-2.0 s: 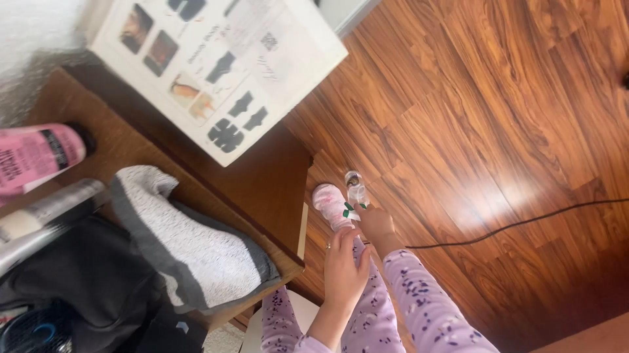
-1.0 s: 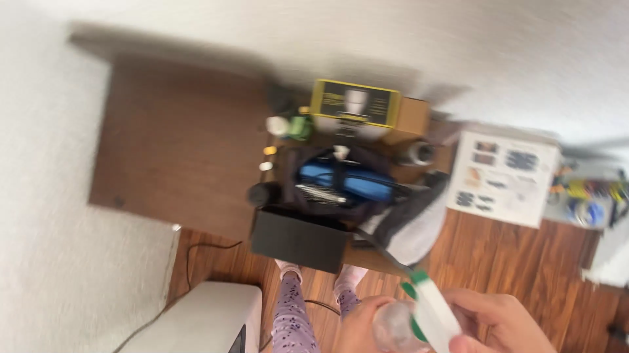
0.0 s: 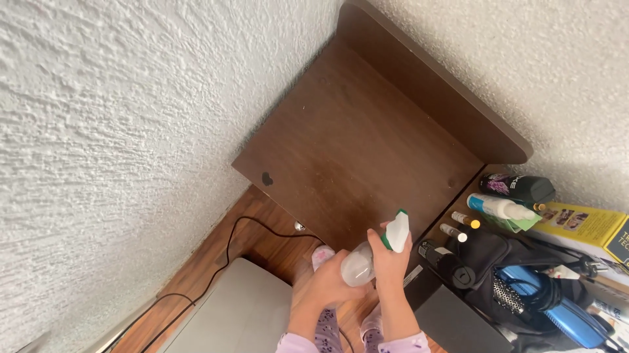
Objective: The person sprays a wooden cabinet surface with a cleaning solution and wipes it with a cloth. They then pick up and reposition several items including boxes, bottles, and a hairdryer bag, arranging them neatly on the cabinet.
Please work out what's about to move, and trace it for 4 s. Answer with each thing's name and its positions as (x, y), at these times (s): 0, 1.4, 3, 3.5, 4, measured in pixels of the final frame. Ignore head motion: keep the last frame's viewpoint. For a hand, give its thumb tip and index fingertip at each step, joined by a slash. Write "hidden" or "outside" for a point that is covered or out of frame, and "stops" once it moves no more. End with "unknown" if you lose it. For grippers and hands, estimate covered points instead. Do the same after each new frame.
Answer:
clear spray bottle with white and green trigger: (374, 253) (349, 305) (328, 343) (240, 303) (253, 279)
gray and white cleaning cloth: outside outside hidden (352, 287) (363, 241)
left hand: (367, 289)/(355, 269) (362, 339)/(339, 314) outside/(326, 335) (283, 304)/(267, 292) (288, 286)/(269, 274)
right hand: (371, 233)/(381, 228) (341, 293)/(352, 293) unknown

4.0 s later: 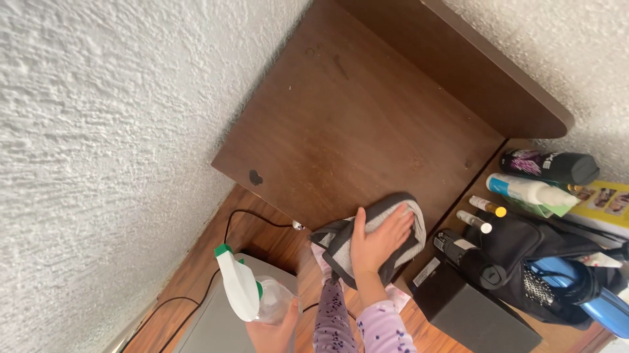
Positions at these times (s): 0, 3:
clear spray bottle with white and green trigger: (255, 295) (218, 298)
gray and white cleaning cloth: (374, 240) (283, 197)
left hand: (295, 299)/(272, 286) (264, 296)/(242, 282)
right hand: (362, 211)/(405, 205) (254, 193)/(230, 173)

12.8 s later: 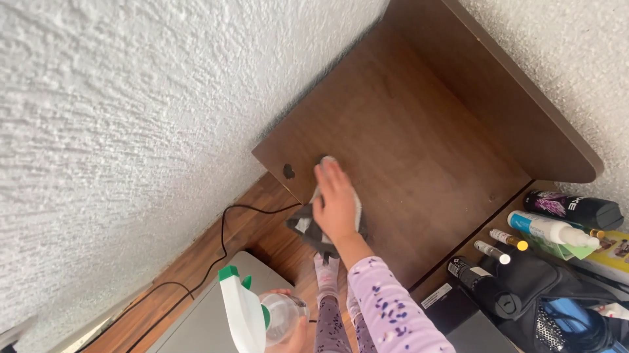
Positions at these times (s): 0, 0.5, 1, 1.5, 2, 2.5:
clear spray bottle with white and green trigger: hidden hidden (359, 335) (350, 349) outside outside
gray and white cleaning cloth: (327, 216) (354, 253) (305, 183) (324, 205) (323, 203) (365, 258)
right hand: (320, 195)/(316, 165) (320, 247)/(303, 234) (271, 179)/(259, 160) (289, 193)/(278, 175) (291, 194)/(279, 175) (344, 249)/(327, 228)

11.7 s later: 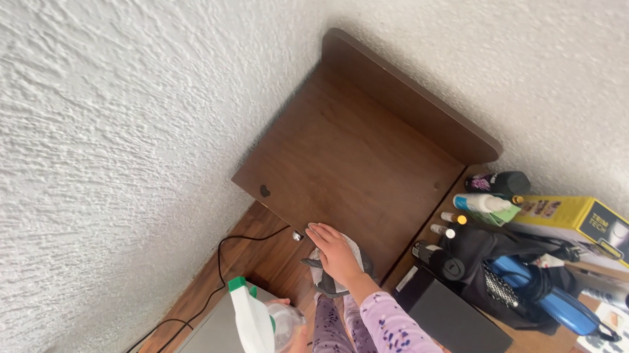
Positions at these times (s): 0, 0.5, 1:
gray and white cleaning cloth: (339, 265) (348, 298) outside
right hand: (323, 250)/(306, 231) (343, 282)/(331, 260) outside/(360, 329)

